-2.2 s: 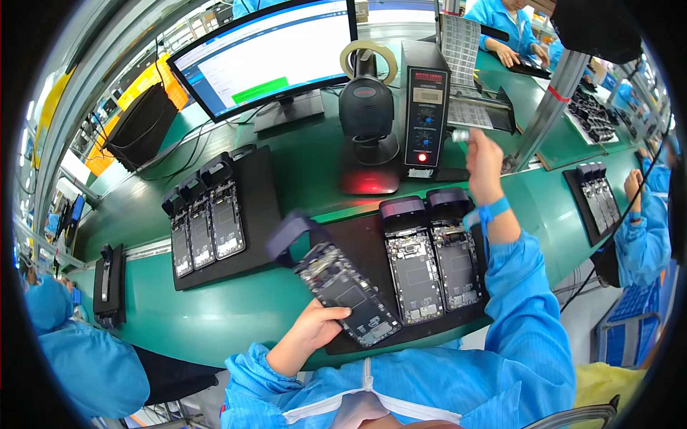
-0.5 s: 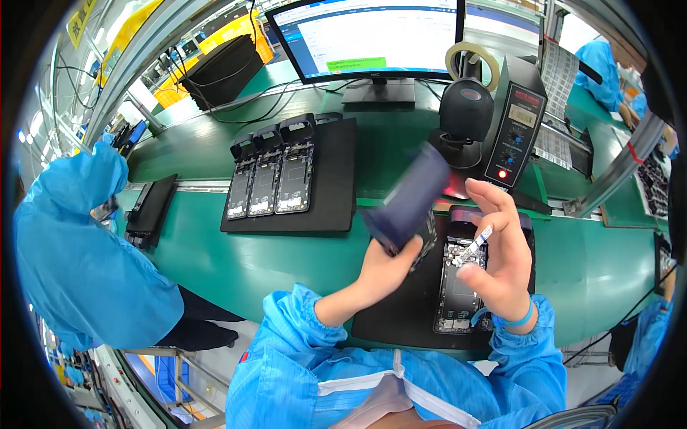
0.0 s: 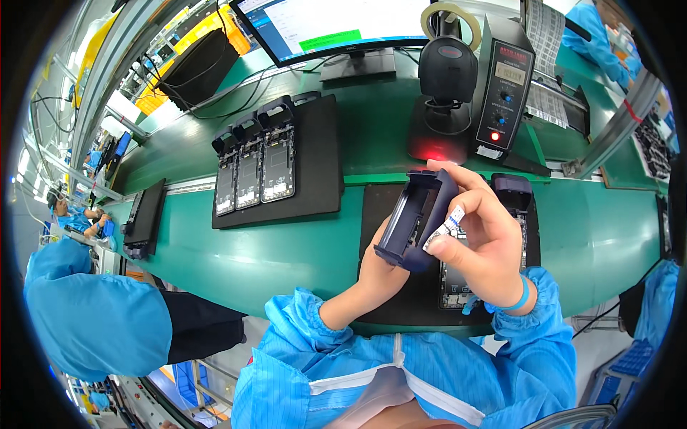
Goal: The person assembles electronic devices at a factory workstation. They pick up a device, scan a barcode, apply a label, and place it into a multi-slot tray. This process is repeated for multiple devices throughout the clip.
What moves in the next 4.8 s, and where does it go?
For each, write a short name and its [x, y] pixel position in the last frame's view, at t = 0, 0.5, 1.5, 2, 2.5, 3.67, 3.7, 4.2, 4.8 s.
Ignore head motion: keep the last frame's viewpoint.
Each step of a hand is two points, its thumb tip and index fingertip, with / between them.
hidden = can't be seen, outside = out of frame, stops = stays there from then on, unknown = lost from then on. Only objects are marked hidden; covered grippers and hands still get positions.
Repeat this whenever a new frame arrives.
open phone chassis with purple end fixture: [416, 220] [394, 228] [397, 234] stops
open phone chassis with purple end fixture: [456, 281] [456, 281] [465, 247] [383, 144] [409, 170] [446, 213] [446, 214] [454, 252] [450, 254]
small white barcode label: [444, 228] [369, 182] [393, 185] stops
small white barcode label: hidden hidden [503, 137] [507, 127] [498, 169] [453, 222] [453, 222] [458, 179] [444, 185]
left hand: [420, 245]/[413, 212] [398, 260]/[375, 214] [472, 269]/[471, 243] [399, 143]/[405, 137] [435, 201]/[434, 182] [449, 238]/[449, 213] [449, 238]/[450, 214] [455, 277]/[447, 238] [433, 280]/[408, 217]
right hand: [426, 253]/[447, 213] [509, 143]/[502, 139] [519, 114]/[514, 134] [519, 110]/[516, 130] [490, 189]/[499, 154] [455, 228]/[479, 171] [454, 232]/[478, 172] [528, 224]/[546, 194] [494, 282]/[519, 245]

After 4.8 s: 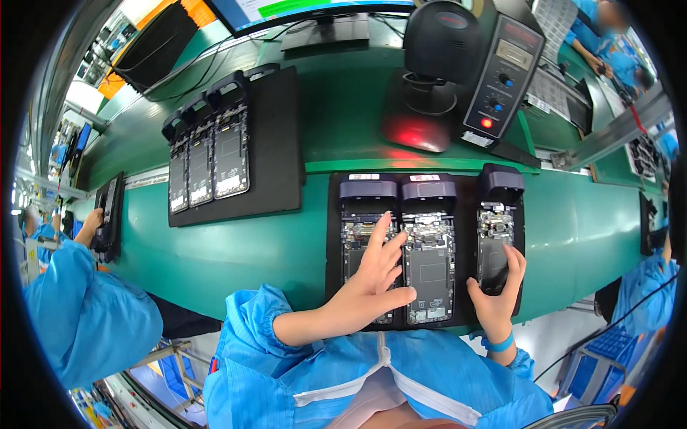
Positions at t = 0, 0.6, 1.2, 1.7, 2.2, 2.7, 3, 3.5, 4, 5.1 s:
open phone chassis with purple end fixture: [364, 242] [364, 242] [364, 242] [364, 242] [364, 242] [364, 242] [364, 242] [364, 242] [364, 242] [395, 255]
open phone chassis with purple end fixture: [496, 231] [366, 273] [325, 180] [330, 115] [419, 297] [438, 259] [432, 283] [516, 245] [494, 255] [484, 259]
small white barcode label: [363, 177] [363, 177] [363, 177] [363, 177] [363, 177] [363, 177] [363, 177] [363, 177] [363, 177] [385, 171]
small white barcode label: [424, 178] [424, 178] [424, 178] [424, 178] [424, 178] [424, 178] [424, 178] [424, 178] [424, 178] [441, 182]
small white barcode label: hidden hidden [448, 104] [551, 177] [509, 346] [495, 310] [425, 320] [547, 167] [507, 189] [490, 187]
left hand: [412, 293]/[382, 216] [364, 306]/[371, 261] [340, 193]/[351, 176] [344, 115]/[354, 107] [394, 271]/[408, 203] [400, 258]/[403, 191] [416, 282]/[427, 229] [373, 292]/[347, 238] [363, 296]/[341, 259] [349, 271]/[358, 245]
right hand: [475, 282]/[505, 246] [555, 109]/[544, 118] [468, 104]/[457, 112] [568, 130]/[556, 161] [469, 381]/[519, 309] [456, 336]/[511, 287] [413, 370]/[444, 342] [531, 261]/[537, 238] [509, 266]/[512, 250] [517, 276]/[517, 259]

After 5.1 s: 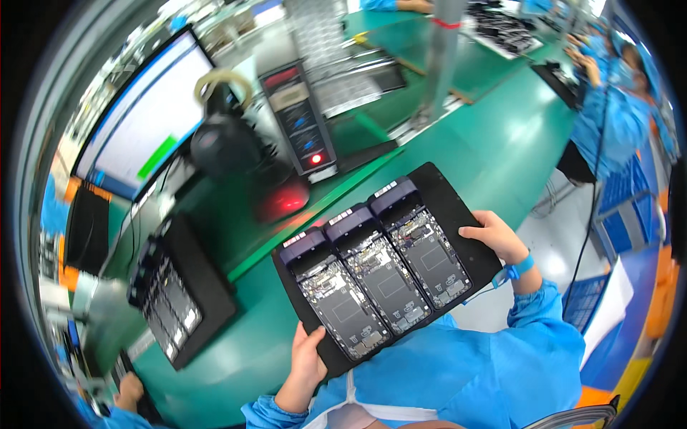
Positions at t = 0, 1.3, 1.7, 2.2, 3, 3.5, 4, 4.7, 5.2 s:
open phone chassis with purple end fixture: [157, 322] [157, 322] [157, 322] [156, 315] [164, 336] [267, 323] [269, 319] [266, 323] [202, 286]
open phone chassis with purple end fixture: [166, 309] [166, 309] [166, 309] [168, 289] [179, 313] [288, 304] stops
open phone chassis with purple end fixture: [179, 295] [179, 295] [179, 295] [169, 292] [180, 327] [288, 301] [285, 316] stops
black foam tray: [204, 287] [204, 287] [204, 287] [191, 290] [191, 350] [262, 340] [237, 350] stops
left hand: [325, 328]/[320, 305] [459, 158]/[461, 147] [321, 278]/[318, 268] [164, 343]/[160, 346] [165, 362]/[166, 356] [272, 355]/[263, 354] [281, 354]/[257, 334] [267, 338]/[268, 321] [205, 287]/[209, 273]
right hand: [466, 233]/[458, 220] [444, 80]/[448, 75] [277, 245]/[270, 242] [208, 254]/[208, 238] [245, 267]/[233, 245] [389, 252]/[384, 241] [372, 282]/[370, 264] [307, 145]/[311, 158] [239, 212]/[244, 226]

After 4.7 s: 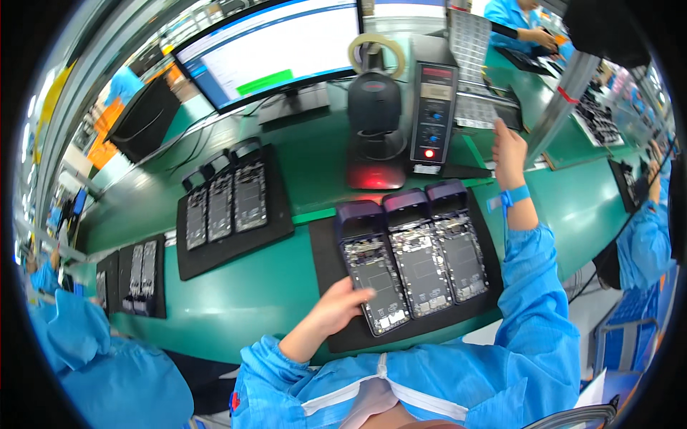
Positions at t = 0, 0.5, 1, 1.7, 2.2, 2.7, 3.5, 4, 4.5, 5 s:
open phone chassis with purple end fixture: [371, 271] [330, 194] [315, 159] [354, 252] [360, 262] [343, 268] [351, 279] stops
open phone chassis with purple end fixture: [416, 255] [416, 255] [416, 255] [416, 255] [416, 255] [416, 255] [424, 257] [334, 193] [310, 175] [408, 236]
small white barcode label: hidden [416, 155] [435, 181] [383, 262] [381, 272] [313, 207] [334, 220] stops
small white barcode label: hidden hidden hidden hidden hidden hidden [469, 132] [411, 150] [457, 182] [444, 239]
left hand: [368, 289]/[371, 271] [335, 196]/[345, 184] [319, 158]/[329, 150] [363, 272]/[356, 242] [369, 272]/[355, 244] [353, 292]/[331, 258] [430, 269]/[414, 247] [335, 196]/[342, 185] [321, 179]/[319, 167] [405, 257]/[400, 228]
right hand: [499, 119]/[494, 132] [425, 137]/[423, 154] [440, 146]/[436, 168] [386, 282]/[388, 249] [377, 295]/[388, 259] [440, 158]/[441, 149] [479, 126]/[473, 137] [424, 142]/[422, 154] [459, 158]/[462, 171] [437, 264]/[442, 224]

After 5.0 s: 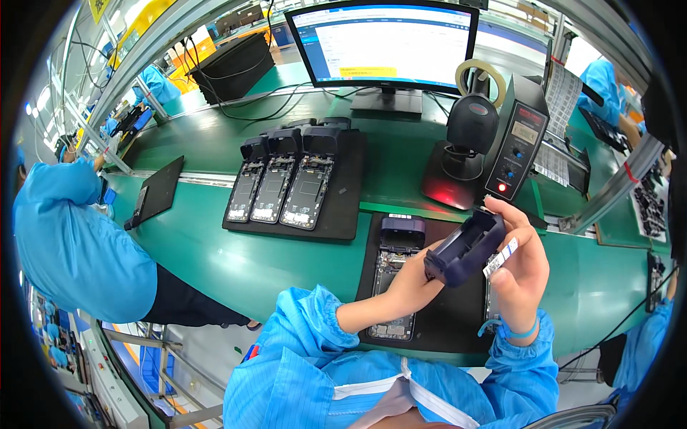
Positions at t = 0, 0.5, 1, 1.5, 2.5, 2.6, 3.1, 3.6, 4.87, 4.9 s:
open phone chassis with purple end fixture: [466, 249] [468, 238] [466, 241] [463, 241] [454, 279] [455, 278] [433, 278] stops
open phone chassis with purple end fixture: [512, 280] [512, 280] [512, 280] [512, 280] [502, 271] [499, 274] [491, 276] [454, 254] [391, 154] [386, 157]
small white barcode label: [500, 257] [488, 244] [489, 244] [485, 225] [460, 214] [461, 215] [449, 219] stops
left hand: [452, 271]/[456, 243] [447, 272]/[453, 250] [445, 274]/[453, 249] [442, 273]/[449, 260] [445, 268]/[428, 239] [445, 266]/[430, 238] [410, 295]/[409, 254] [429, 309]/[449, 281] [408, 162]/[413, 159] [406, 160]/[410, 157]
right hand: [491, 275]/[503, 245] [475, 255]/[491, 240] [478, 255]/[494, 237] [456, 280]/[455, 234] [486, 305]/[507, 272] [484, 307]/[505, 274] [471, 312]/[490, 279] [443, 325]/[461, 284] [542, 184]/[528, 210] [545, 188]/[530, 215]

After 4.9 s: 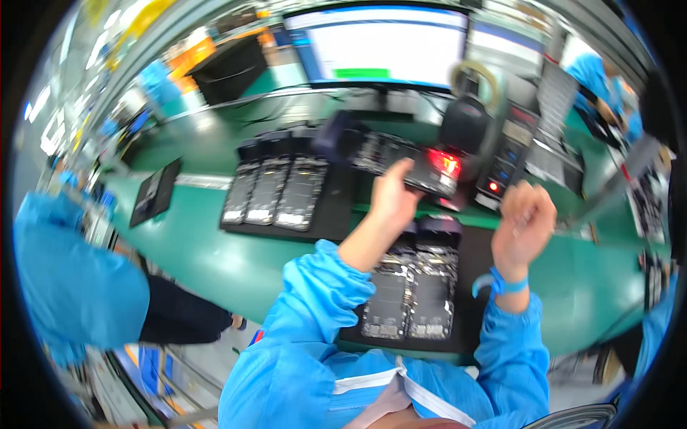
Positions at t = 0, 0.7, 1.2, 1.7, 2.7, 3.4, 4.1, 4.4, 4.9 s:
open phone chassis with purple end fixture: [389, 157] [399, 176] [473, 239] [492, 280] [492, 294] [494, 305] [482, 301] stops
small white barcode label: [525, 219] hidden hidden hidden [496, 318] [511, 245] [493, 243] stops
left hand: [408, 160]/[413, 157] [431, 196]/[426, 182] [468, 276]/[469, 232] [469, 296]/[483, 245] [471, 301]/[485, 254] [369, 304]/[363, 270] [369, 309]/[368, 276] [369, 308]/[369, 274] [369, 308]/[358, 264]
right hand: [544, 191]/[528, 217] [527, 264]/[518, 246] [509, 314]/[537, 238] [521, 347]/[537, 296] [546, 306]/[562, 243] [509, 312]/[515, 299] [496, 304]/[502, 293] stops

